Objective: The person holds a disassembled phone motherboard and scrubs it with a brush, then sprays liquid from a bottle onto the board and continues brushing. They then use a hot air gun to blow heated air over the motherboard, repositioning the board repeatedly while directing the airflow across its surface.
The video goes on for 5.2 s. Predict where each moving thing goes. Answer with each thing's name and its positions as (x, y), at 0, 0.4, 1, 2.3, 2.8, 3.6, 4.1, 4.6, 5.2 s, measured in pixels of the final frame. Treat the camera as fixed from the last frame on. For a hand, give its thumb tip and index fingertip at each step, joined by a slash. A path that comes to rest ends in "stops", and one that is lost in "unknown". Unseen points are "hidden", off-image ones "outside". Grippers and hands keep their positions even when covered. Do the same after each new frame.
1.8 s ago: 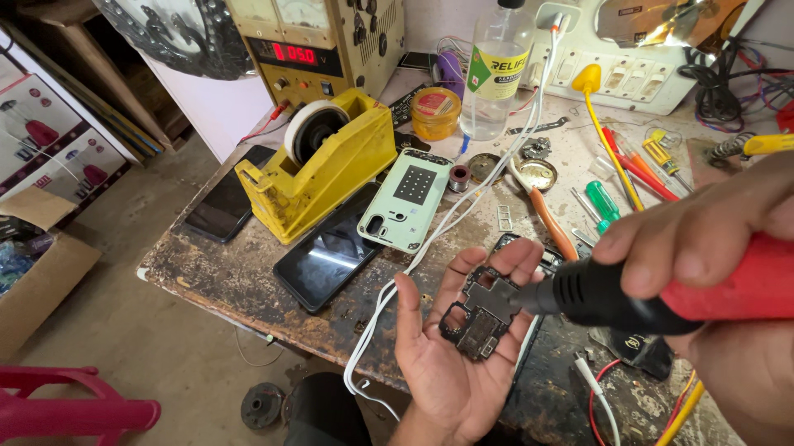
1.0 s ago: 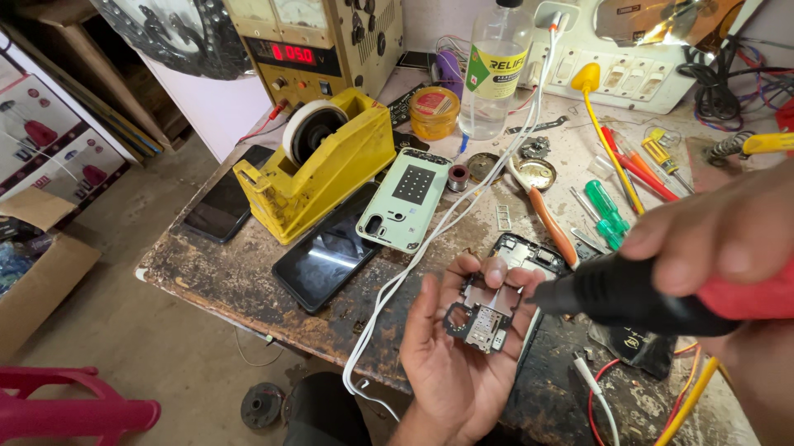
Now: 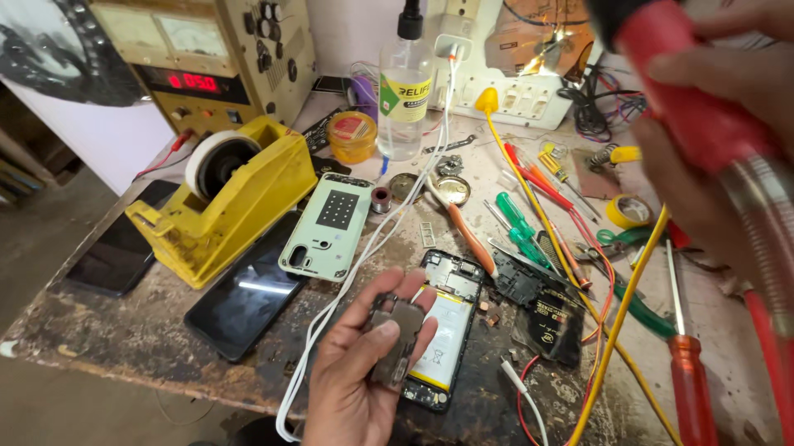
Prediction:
phone motherboard: (395, 337) (373, 364) (411, 375) (426, 374) (415, 363) (425, 380) (430, 377) (426, 391) (419, 376)
red and black hot air gun: (670, 68) (729, 156) (695, 168) (689, 185) stops
small metal shield with yellow lining: (402, 317) (380, 344) (416, 357) hidden hidden hidden hidden hidden hidden
left hand: (390, 325)/(392, 277) (345, 326)/(380, 300) (374, 330)/(422, 317) (400, 375)/(426, 328) (425, 376)/(421, 340) (436, 429)/(429, 285) (454, 372)/(414, 311) (470, 380)/(417, 340) (447, 362)/(406, 336)
right hand: (650, 120)/(676, 74) (711, 209)/(718, 179) (661, 284)/(666, 240) (450, 391)/(429, 355) (436, 386)/(422, 354) (439, 403)/(445, 358) (451, 382)/(434, 341) (451, 396)/(427, 369) (440, 388)/(420, 359)

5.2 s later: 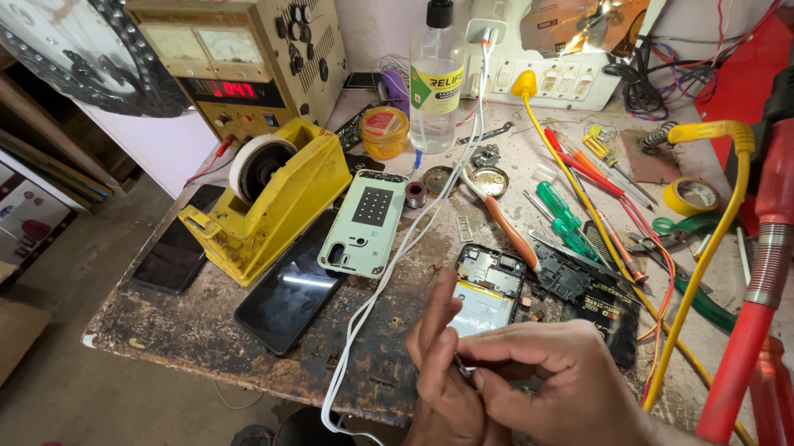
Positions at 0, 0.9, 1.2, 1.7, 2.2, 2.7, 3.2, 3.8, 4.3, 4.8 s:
phone motherboard: (464, 369) (462, 371) (443, 359) (408, 352) (390, 346) (403, 327) (409, 322) (410, 326) (408, 325) (415, 322)
red and black hot air gun: (779, 161) (779, 161) (779, 161) (779, 161) (741, 220) (681, 213) (615, 204) (517, 267) (512, 270) (504, 268)
small metal shield with yellow lining: hidden hidden (466, 332) (482, 298) (468, 328) stops
left hand: (493, 356)/(450, 330) (476, 367)/(448, 340) (466, 354)/(409, 310) (406, 389)/(372, 282) (383, 362)/(370, 311) (395, 341)/(371, 286) (402, 335)/(378, 287) (407, 341)/(383, 289) (416, 343)/(398, 288) (426, 342)/(409, 282)
right hand: (486, 381)/(465, 352) (477, 379)/(474, 349) (489, 336)/(482, 320) (501, 301)/(495, 290) (664, 196)/(654, 173) (672, 215)/(673, 182) (607, 258)/(627, 209) (602, 237)/(581, 252) (594, 247)/(573, 246) (603, 281)/(571, 249)

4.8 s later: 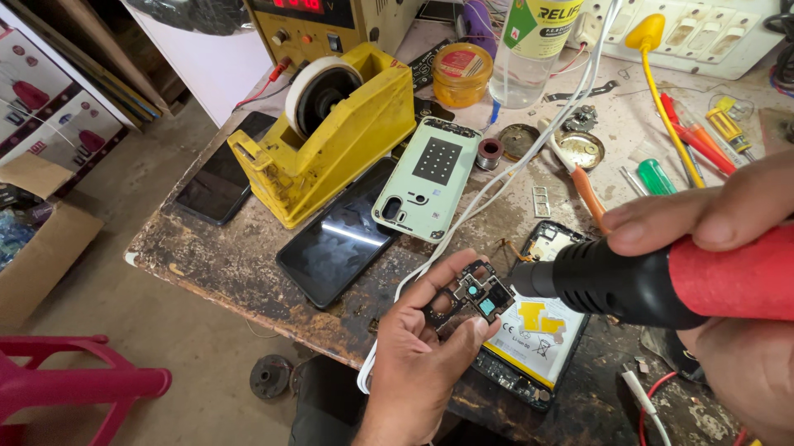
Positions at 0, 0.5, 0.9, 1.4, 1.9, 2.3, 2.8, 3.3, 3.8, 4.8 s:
red and black hot air gun: (676, 280) (670, 300) (664, 297) (665, 300) (682, 278) (683, 292) (670, 290) (670, 285) (669, 294) (666, 276)
left hand: (482, 325)/(470, 256) (461, 324)/(468, 258) (452, 323)/(469, 259) (447, 336)/(467, 258) (457, 328)/(466, 257) stops
right hand: outside/(715, 257) outside/(715, 251) (789, 329)/(701, 250) outside/(726, 240) (696, 243)/(711, 211) (664, 260)/(713, 238) (758, 253)/(709, 236) (688, 242)/(702, 227) (777, 261)/(738, 231) outside/(728, 212)

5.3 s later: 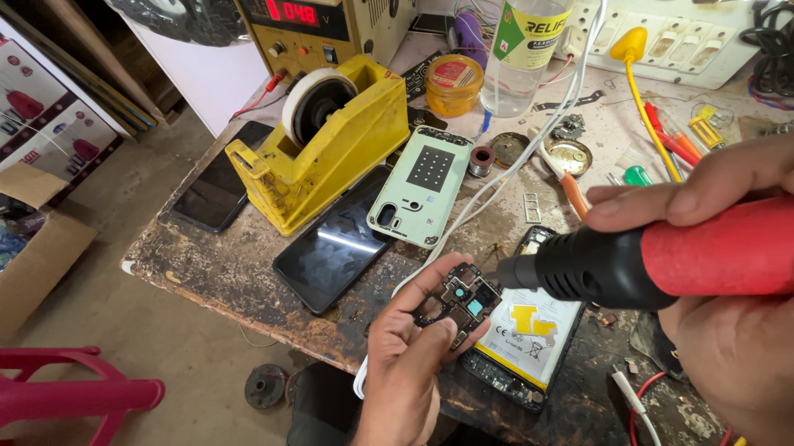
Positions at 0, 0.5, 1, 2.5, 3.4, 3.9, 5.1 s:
phone motherboard: (459, 305) (442, 293) (468, 281) (379, 314) (400, 342) (398, 304) (378, 318)
red and black hot air gun: (655, 260) (668, 246) (725, 217) (643, 241) (592, 219) (587, 220) (595, 225)
left hand: (453, 328)/(459, 260) (446, 322)/(429, 253) (516, 339)/(501, 287) (389, 341)/(393, 304) (436, 356)/(397, 286) (413, 312)/(385, 244) (351, 315)/(365, 253)
right hand: (739, 200)/(707, 192) (744, 189)/(701, 189) outside/(776, 143) (722, 220)/(674, 190) (593, 198)/(572, 193) (594, 195)/(571, 192) (619, 190)/(589, 185)

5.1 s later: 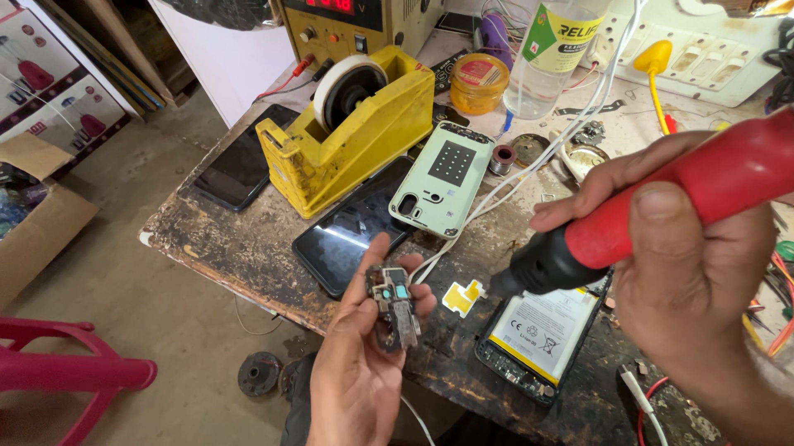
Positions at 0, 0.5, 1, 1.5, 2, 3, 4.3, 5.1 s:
phone motherboard: (393, 307) (390, 294) (401, 298) (439, 303) (441, 304) (469, 315) (456, 318) (450, 332)
red and black hot air gun: (627, 223) (617, 223) (626, 234) (648, 281) (663, 287) (653, 286) (669, 269) (655, 316)
left hand: (368, 302)/(383, 243) (356, 292)/(354, 240) (367, 302)/(375, 245) (433, 336)/(429, 256) (438, 301)/(440, 268) (440, 320)/(466, 264) (455, 305)/(450, 270) (396, 296)/(475, 267)
right hand: (656, 189)/(620, 186) (644, 198)/(623, 180) (694, 180)/(646, 193) outside/(707, 218) outside/(724, 218) outside/(727, 222) outside/(733, 211) outside/(702, 258)

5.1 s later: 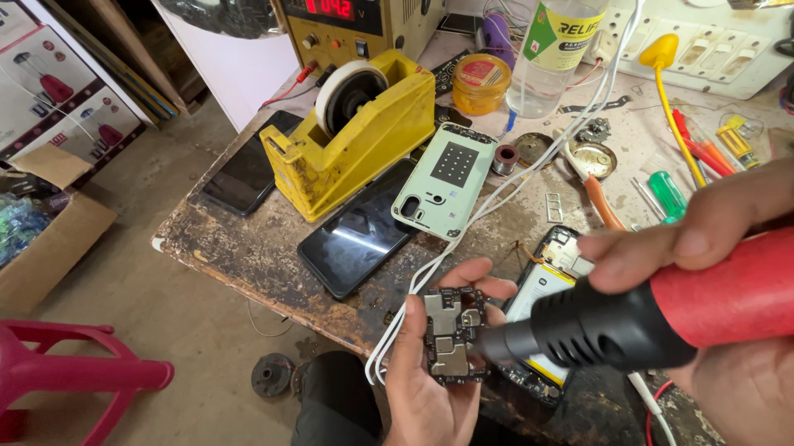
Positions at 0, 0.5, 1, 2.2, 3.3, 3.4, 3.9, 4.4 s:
phone motherboard: (454, 333) (471, 343) (473, 344) (471, 343) (477, 345) (477, 345) (477, 345) (471, 343)
left hand: (400, 298)/(479, 267) (378, 315)/(498, 282) (378, 315)/(500, 277) (383, 311)/(496, 278) (387, 312)/(501, 282) (387, 312)/(500, 283) (388, 312)/(496, 279) (384, 306)/(489, 279)
right hand: outside/(707, 256) (778, 283)/(695, 260) (783, 278)/(709, 259) (747, 254)/(694, 248) outside/(719, 248) outside/(722, 247) outside/(696, 251) outside/(719, 242)

